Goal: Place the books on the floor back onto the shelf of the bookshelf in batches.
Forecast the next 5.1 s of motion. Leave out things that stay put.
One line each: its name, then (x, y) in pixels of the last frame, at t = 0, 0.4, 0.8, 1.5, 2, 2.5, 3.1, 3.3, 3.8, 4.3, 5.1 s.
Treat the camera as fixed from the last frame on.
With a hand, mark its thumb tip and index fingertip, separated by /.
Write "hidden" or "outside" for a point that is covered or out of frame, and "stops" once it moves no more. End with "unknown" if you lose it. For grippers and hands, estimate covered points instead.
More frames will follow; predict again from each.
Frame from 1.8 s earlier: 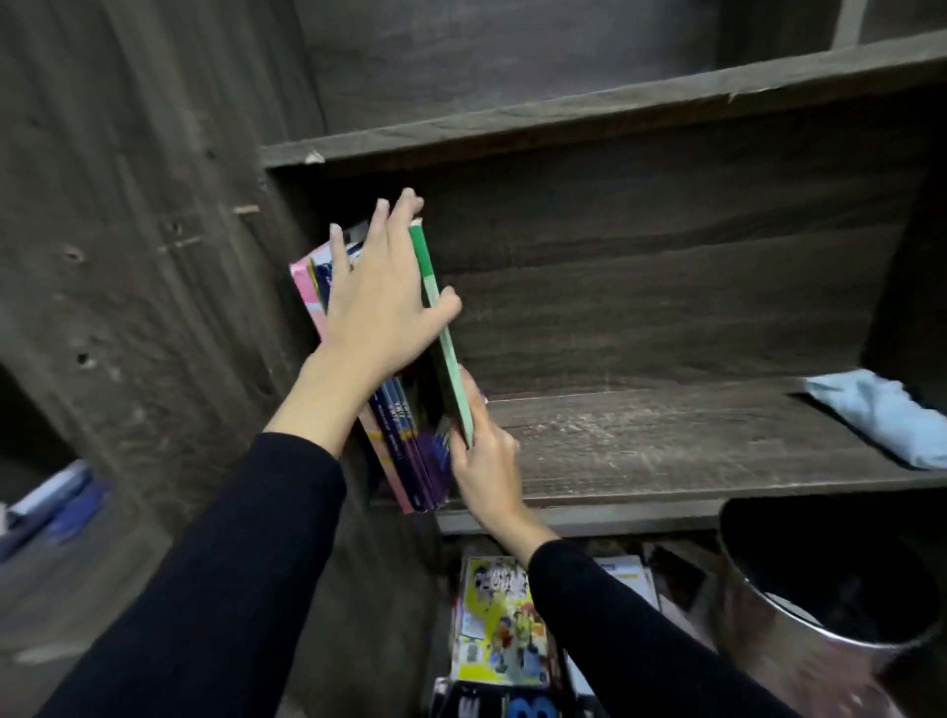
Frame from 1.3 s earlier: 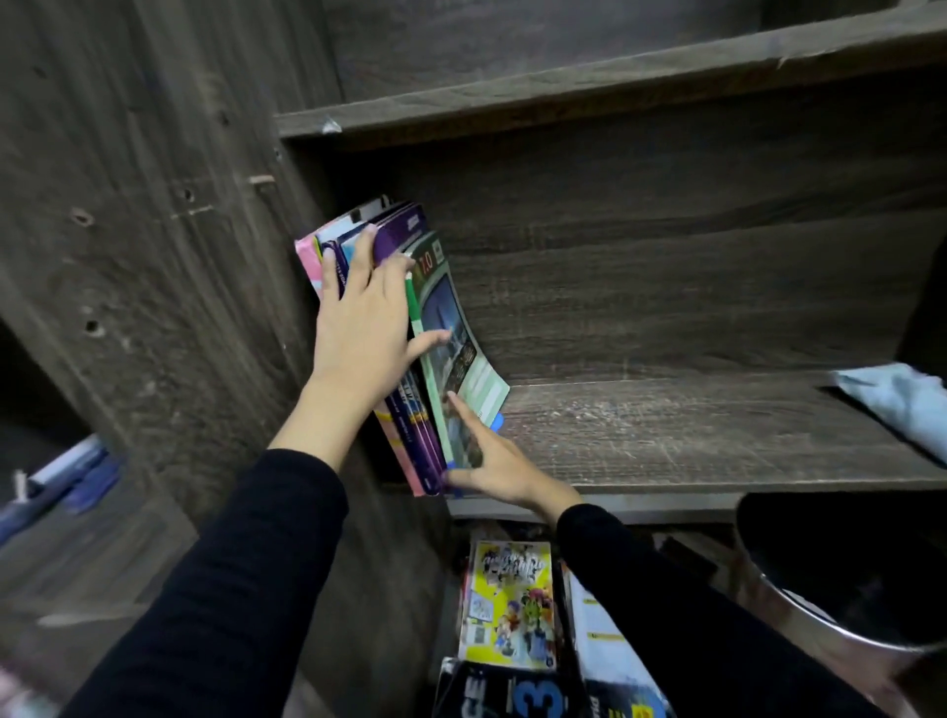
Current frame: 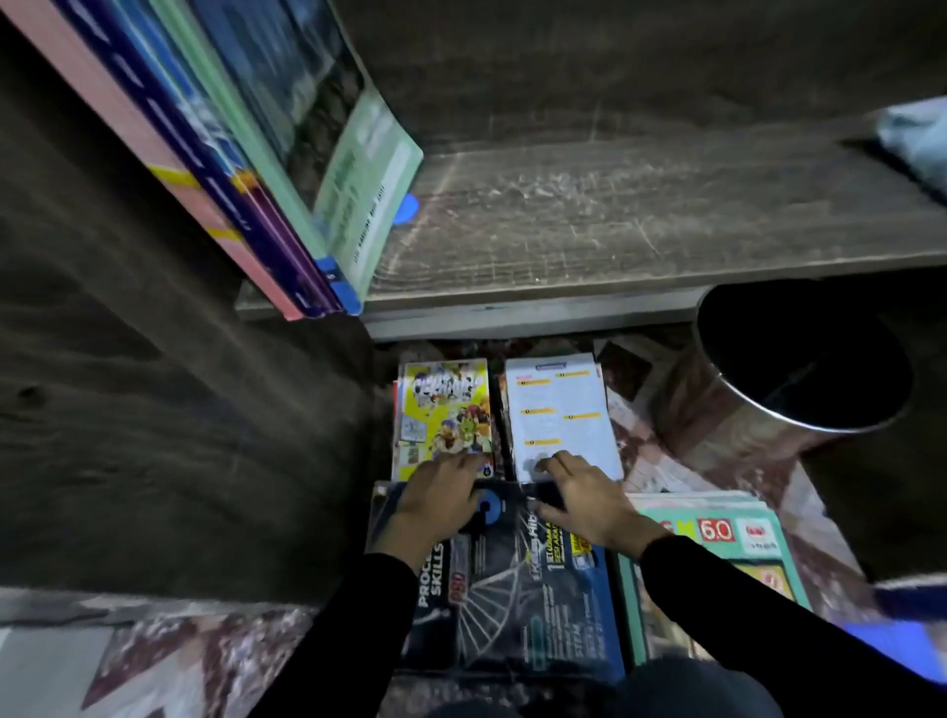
black and blue Science 3 book: (496, 580) (494, 531) (492, 538) (495, 537) (499, 542) (532, 582) hidden hidden hidden hidden hidden
pink Science 5 book: hidden hidden hidden hidden hidden hidden hidden hidden (797, 516) (699, 436) (692, 383)
left hand: (489, 481)/(487, 448) (503, 531)/(490, 469) (505, 538)/(493, 475) (503, 543)/(486, 477) (508, 551)/(492, 486) (470, 549)/(447, 512) (750, 362)/(695, 67) (842, 225)/outside (792, 290)/(618, 331) (654, 280)/(639, 305) (668, 277)/(686, 286)
right hand: (527, 495)/(538, 458) (517, 526)/(538, 465) (520, 536)/(539, 473) (522, 542)/(539, 480) (519, 547)/(528, 491) (522, 539)/(514, 499) outside unknown

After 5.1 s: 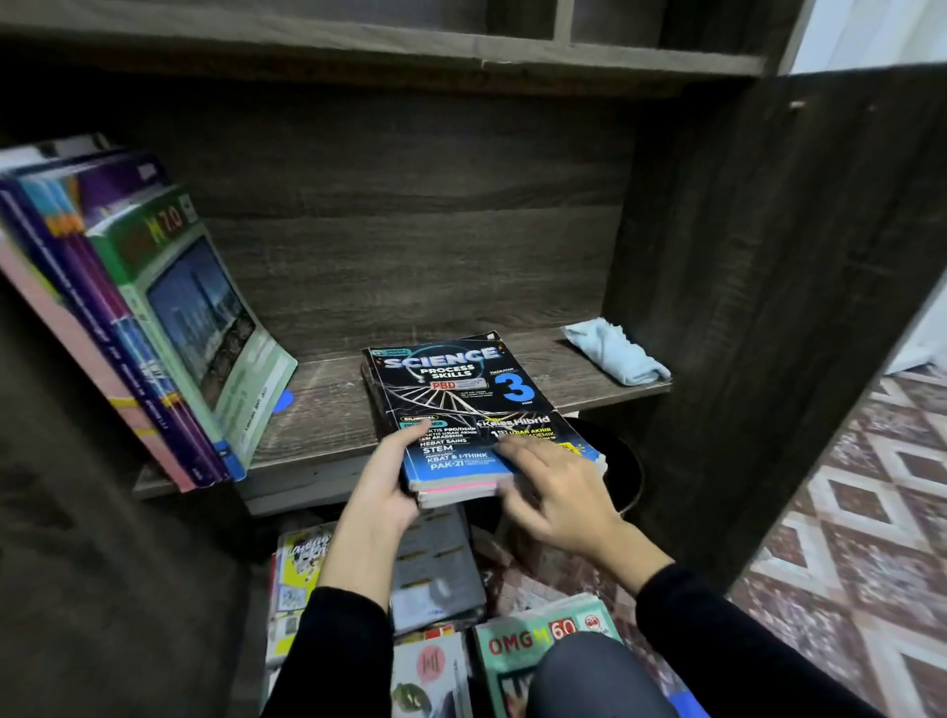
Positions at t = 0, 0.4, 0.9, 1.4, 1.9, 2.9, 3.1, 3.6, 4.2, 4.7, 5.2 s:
black and blue Science 3 book: (471, 407) (452, 343) (646, 249) hidden hidden hidden hidden hidden hidden hidden hidden
black Modul SPM book: (459, 500) (462, 382) (510, 339) (515, 395) (513, 403) (503, 396) (486, 401) (349, 262) (112, 277) (161, 307) (164, 305)
pink Science 5 book: (459, 486) hidden hidden hidden hidden (518, 400) stops
left hand: (440, 427)/(453, 430) (397, 376)/(454, 381) (481, 383)/(493, 410) (489, 431)/(481, 429) (497, 442)/(462, 430) (457, 437)/(445, 426) (436, 445)/(427, 428) (301, 294)/(242, 271) (149, 275)/(14, 125) (175, 307)/(70, 138) (164, 306)/(50, 148)
right hand: (500, 476)/(499, 446) (510, 391)/(507, 348) (574, 334)/(592, 327) (567, 425)/(576, 431) (556, 427)/(623, 458) (560, 360)/(569, 383) (527, 414)/(522, 407) (396, 363)/(411, 303) (163, 419)/(183, 336) (242, 480)/(254, 403) (237, 479)/(254, 405)

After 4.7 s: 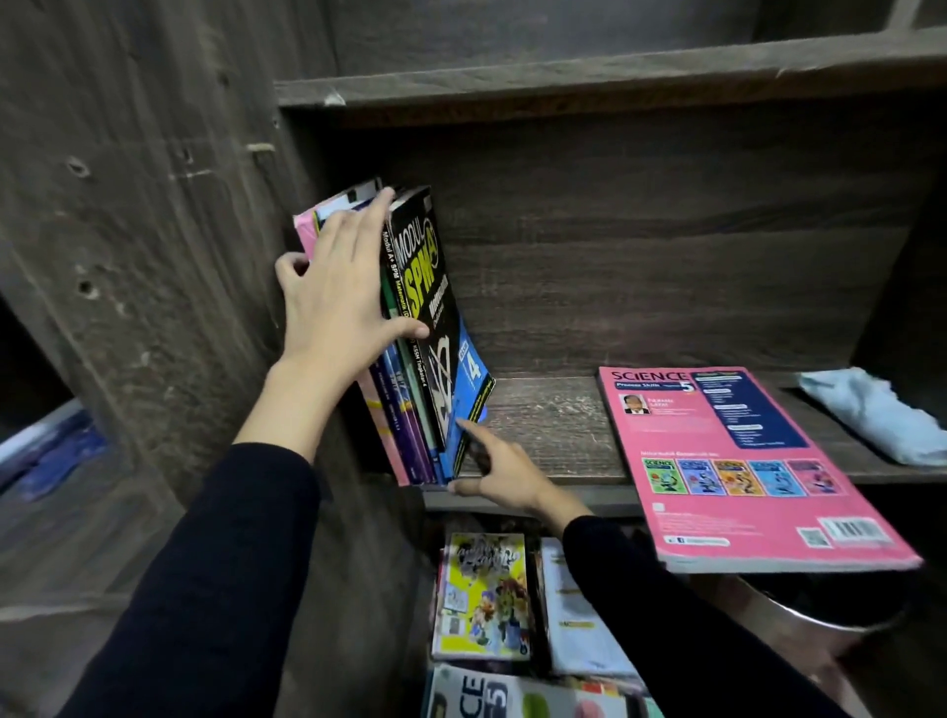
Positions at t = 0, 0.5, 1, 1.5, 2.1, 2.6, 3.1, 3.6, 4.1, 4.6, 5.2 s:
black and blue Science 3 book: hidden hidden hidden hidden hidden (737, 462) (737, 462) (737, 462) (737, 462) (721, 460) (730, 481)
black Modul SPM book: (438, 333) (438, 331) (464, 329) stops
pink Science 5 book: (732, 459) (732, 459) (732, 459) (718, 454) (716, 455) (679, 333) (451, 309) (450, 331) (456, 332) (467, 340) (467, 340)
left hand: (430, 328)/(383, 187) (420, 326)/(368, 196) (518, 401)/(483, 361) (672, 499)/(643, 538) (631, 490)/(620, 500) (553, 421)/(515, 403) (421, 223)/(394, 95) (426, 315)/(393, 198) (424, 320)/(380, 209) (657, 493)/(641, 517) (661, 498)/(657, 522)
right hand: (447, 487)/(459, 414) (443, 485)/(459, 416) (602, 420)/(602, 393) (773, 472)/(839, 462) (775, 485)/(777, 462) (710, 410)/(736, 355) (445, 425)/(444, 356) (450, 498)/(461, 408) (473, 481)/(480, 427) (836, 481)/(890, 496) (809, 524)/(794, 542)

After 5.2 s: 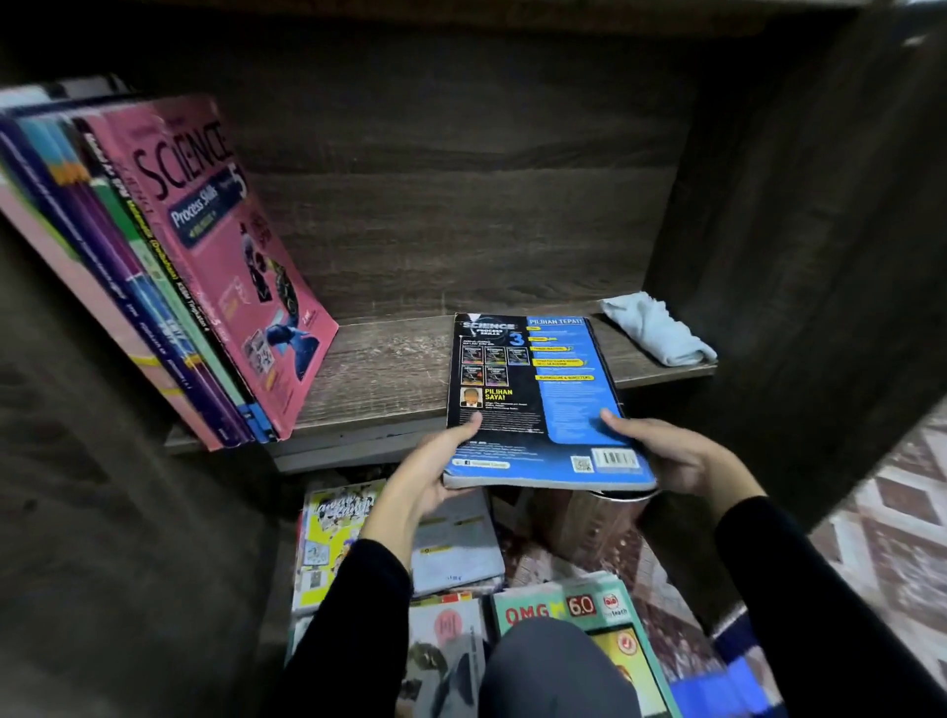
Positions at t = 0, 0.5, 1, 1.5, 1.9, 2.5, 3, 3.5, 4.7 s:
green workbook: (178, 303) (178, 303) (178, 303) (178, 303) (178, 303) (178, 303) (178, 303) (132, 338) (143, 408)
black and blue Science 3 book: (540, 397) (527, 346) (322, 218) (231, 254) (246, 263) (244, 263) (253, 272) stops
left hand: (484, 420)/(485, 443) (460, 408)/(447, 409) (353, 51)/outside (175, 213)/(39, 49) (214, 263)/(102, 94) (147, 266)/outside (142, 271)/(85, 184) (116, 241)/(83, 218) (131, 333)/(80, 189)
right hand: (596, 422)/(589, 440) (569, 395)/(572, 366) (343, 333)/(365, 256) (211, 380)/(235, 290) (266, 423)/(244, 298) (172, 289)/(195, 200) (154, 252)/(188, 188) (169, 274)/(198, 202) (227, 548)/(212, 414)

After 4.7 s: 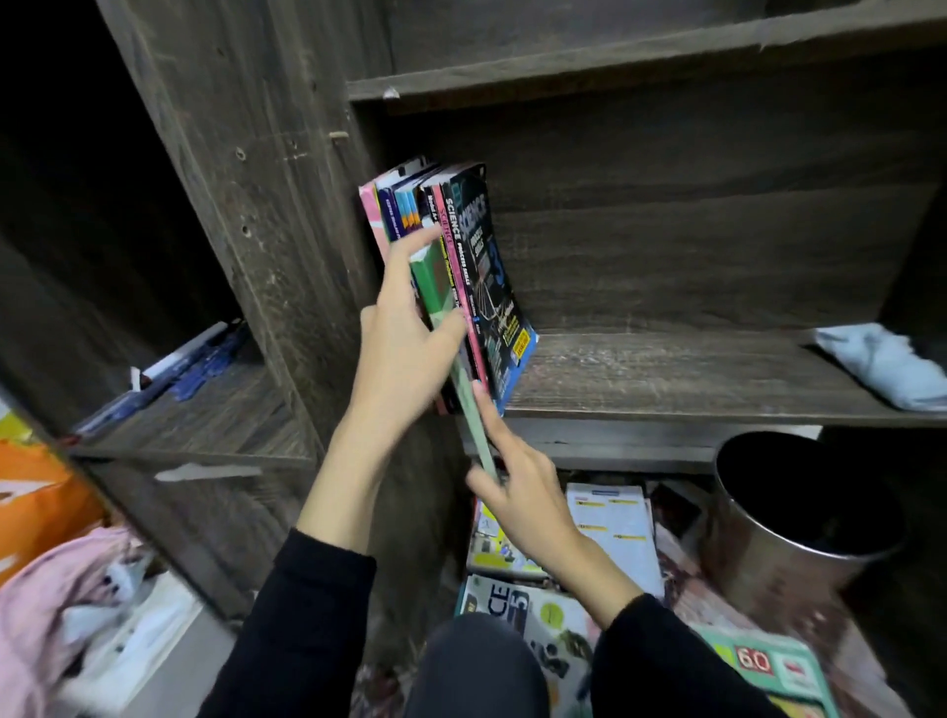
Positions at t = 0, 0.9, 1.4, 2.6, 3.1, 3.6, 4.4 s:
green workbook: (457, 355) (495, 293) (487, 272) (472, 279) (468, 276) (481, 322) (481, 322)
black Modul SPM book: (434, 219) (434, 219) (434, 219) (434, 219) (434, 219) (430, 245) (409, 269)
left hand: (455, 312)/(453, 231) (481, 253)/(465, 196) (478, 268)/(406, 232) (485, 275)/(388, 248) (460, 291)/(367, 221) (451, 273)/(416, 171) (415, 262)/(377, 197)
right hand: (470, 465)/(477, 372) (488, 377)/(486, 302) (492, 364)/(482, 310) (483, 332)/(490, 324) (462, 335)/(477, 289) (459, 337)/(479, 297) (461, 338)/(481, 299)

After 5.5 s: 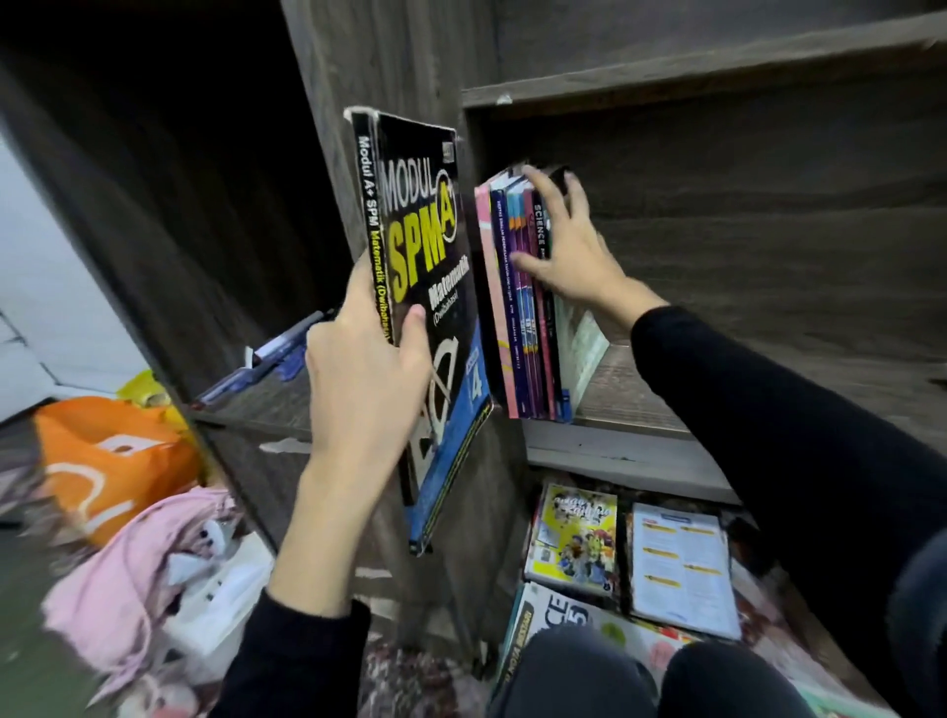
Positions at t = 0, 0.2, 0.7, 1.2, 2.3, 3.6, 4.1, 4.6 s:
black Modul SPM book: (429, 311) (430, 321) (441, 303) (461, 298) (506, 258) (507, 303) (504, 290) (506, 300)
left hand: (412, 301)/(385, 246) (413, 305)/(382, 246) (434, 279)/(409, 237) (448, 279)/(435, 246) (495, 226)/(474, 171) (502, 297)/(480, 267) (520, 272)/(482, 271) (501, 352)/(495, 331)
right hand: (516, 258)/(528, 168) (504, 236)/(503, 175) (511, 226)/(519, 183) (529, 222)/(519, 184) (573, 216)/(564, 184) (523, 215)/(517, 179) (511, 219)/(507, 182) (532, 271)/(558, 216)

